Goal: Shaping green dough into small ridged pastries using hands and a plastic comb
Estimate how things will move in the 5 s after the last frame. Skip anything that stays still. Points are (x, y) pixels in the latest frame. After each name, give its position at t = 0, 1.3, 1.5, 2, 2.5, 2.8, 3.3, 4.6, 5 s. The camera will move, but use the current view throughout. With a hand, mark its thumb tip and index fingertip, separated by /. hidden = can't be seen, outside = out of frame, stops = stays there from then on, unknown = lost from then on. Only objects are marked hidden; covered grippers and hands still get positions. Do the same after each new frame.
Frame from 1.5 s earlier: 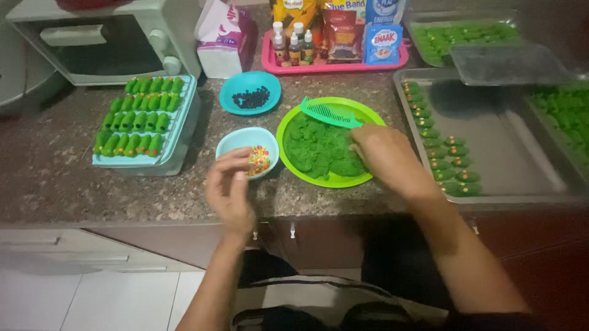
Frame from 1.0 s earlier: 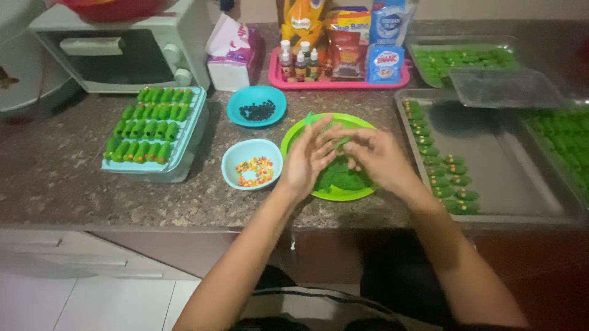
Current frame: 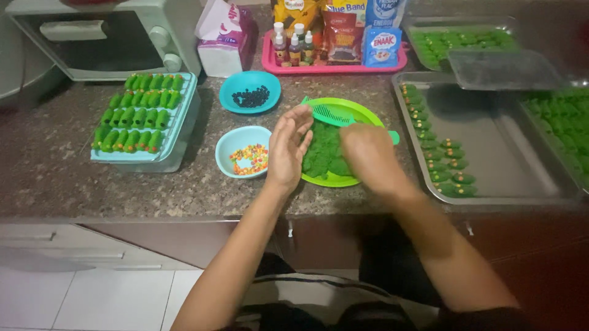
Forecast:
small piece of green dough: hidden (325, 130) (322, 126) (314, 115) (320, 124) (303, 114) (294, 116) (340, 109) (334, 109)
left hand: (291, 121)/(303, 107) (303, 100)/(340, 96) (268, 89)/(303, 97) (322, 99)/(316, 68) (311, 95)/(343, 87) (289, 83)/(321, 73) (266, 84)/(310, 68) (338, 115)/(340, 107) (326, 110)/(335, 112)
right hand: (348, 142)/(351, 145) (336, 127)/(333, 114) (368, 134)/(372, 130) (355, 137)/(358, 131) (318, 132)/(333, 123) (296, 121)/(315, 94) (291, 139)/(291, 122) (336, 113)/(338, 88) (339, 111)/(331, 91)

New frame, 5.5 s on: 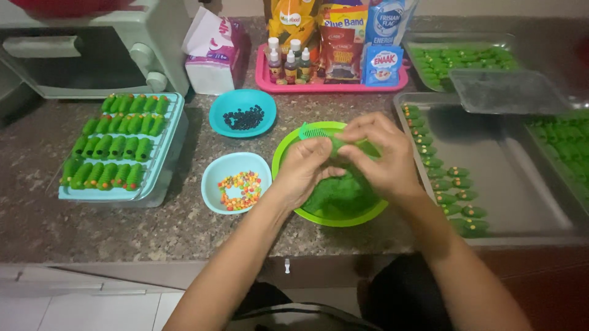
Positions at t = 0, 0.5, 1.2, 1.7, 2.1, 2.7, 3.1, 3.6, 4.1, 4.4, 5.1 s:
small piece of green dough: (336, 145) (333, 139) (323, 148) hidden hidden hidden hidden (309, 162) (309, 164) stops
left hand: (330, 141)/(341, 144) (339, 145)/(341, 142) (295, 121)/(342, 118) (288, 119)/(338, 110) (279, 89)/(333, 76) (273, 111)/(331, 97) (274, 116)/(336, 106) (298, 119)/(322, 114) (281, 141)/(265, 120) (274, 121)/(333, 111) (278, 126)/(332, 133)
right hand: (338, 147)/(340, 137) (340, 142)/(340, 136) (318, 155)/(320, 143) (319, 138)/(303, 84) (274, 169)/(234, 95) (279, 141)/(266, 83) (274, 143)/(274, 81) (302, 119)/(302, 62) (295, 127)/(334, 119) (268, 168)/(258, 104) (300, 126)/(300, 79)

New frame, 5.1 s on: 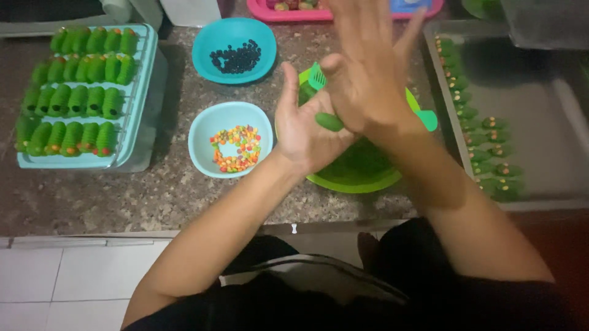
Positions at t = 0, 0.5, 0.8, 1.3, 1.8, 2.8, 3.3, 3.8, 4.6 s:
small piece of green dough: (329, 121) hidden hidden hidden (307, 120) (314, 117) (318, 116) (312, 116) (304, 115)
left hand: (287, 64)/(361, 73) (275, 153)/(259, 44) (272, 65)/(355, 49) (271, 64)/(349, 57) (258, 57)/(329, 36) (263, 46)/(345, 29) (278, 62)/(348, 56) (273, 67)/(327, 29) (246, 59)/(323, 32)
right hand: (324, 64)/outside (288, 76)/outside (278, 123)/(278, 22) (264, 116)/(273, 5) (310, 95)/(306, 82) (277, 93)/(283, 20) (283, 58)/outside (281, 80)/outside (314, 85)/(307, 48)

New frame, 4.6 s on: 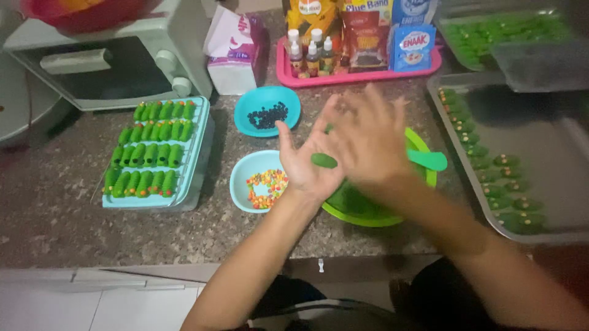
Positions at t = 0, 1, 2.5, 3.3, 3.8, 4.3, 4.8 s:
green plastic comb: (390, 150) (390, 150) (386, 147) (374, 135) (375, 143) stops
small piece of green dough: (323, 160) (365, 110) hidden (346, 124) (349, 125) (340, 122) (346, 120)
left hand: (276, 120)/(335, 97) (314, 116)/(304, 91) (329, 129)/(341, 116) (330, 119)/(332, 108) (327, 122)/(335, 110) (319, 119)/(327, 106) (322, 119)/(331, 105)
right hand: (330, 136)/(322, 109) (360, 118)/(375, 107) (330, 118)/(339, 73) (342, 133)/(338, 117) (347, 122)/(344, 119) (343, 135)/(338, 113) (347, 126)/(347, 115)

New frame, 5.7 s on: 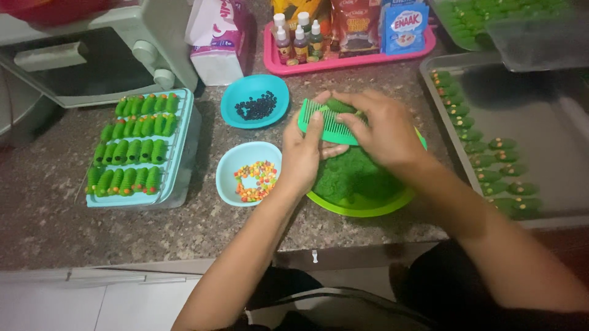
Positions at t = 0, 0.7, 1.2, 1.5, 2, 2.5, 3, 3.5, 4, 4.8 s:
small piece of green dough: (340, 107) (343, 107) (296, 140) (302, 145) (302, 149) (211, 132) (210, 141) (204, 140) stops
left hand: (316, 112)/(324, 98) (305, 113)/(274, 77) (247, 105)/(322, 81) (256, 101)/(339, 88) (272, 101)/(347, 93) (174, 88)/(235, 58) (180, 105)/(232, 82) (170, 106)/(217, 79) (170, 107)/(221, 81) (169, 108)/(215, 81)
right hand: (341, 118)/(335, 99) (340, 114)/(341, 98) (308, 154)/(298, 114) (311, 159)/(298, 131) (306, 163)/(291, 127) (295, 169)/(304, 157) (268, 203)/(270, 196) (263, 173)/(269, 172) (262, 176)/(260, 179) (261, 189)/(246, 184)

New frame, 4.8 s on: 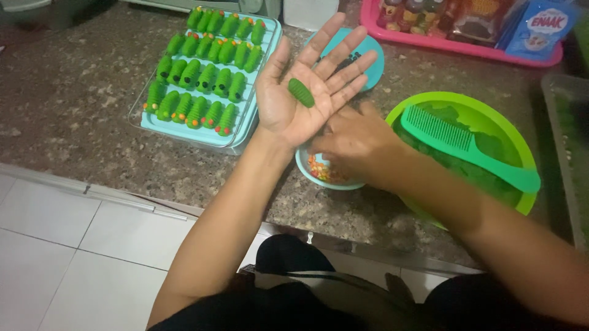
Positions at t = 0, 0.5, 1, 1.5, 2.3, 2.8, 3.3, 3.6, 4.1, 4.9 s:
small piece of green dough: (301, 92) (301, 92) (302, 93) (303, 93) (321, 106) (315, 107) (314, 107) (302, 101) (304, 105) (304, 100)
orange candy sprinkle: hidden hidden hidden hidden hidden hidden (314, 97) (302, 91) (305, 96) (308, 92)
left hand: (286, 38)/(340, 21) (285, 38)/(340, 20) (285, 40)/(341, 19) (289, 39)/(341, 21) (325, 52)/(379, 48) (310, 45)/(377, 45) (313, 49)/(380, 45) (283, 37)/(358, 23) (295, 40)/(370, 28) (291, 41)/(352, 24)
right hand: (330, 162)/(315, 153) (326, 160)/(325, 155) (326, 155)/(318, 151) (327, 153)/(333, 156) (337, 95)/(334, 92) (326, 115)/(317, 103) (353, 110)/(348, 99) (350, 158)/(352, 160) (319, 139)/(303, 113) (309, 105)/(310, 95)

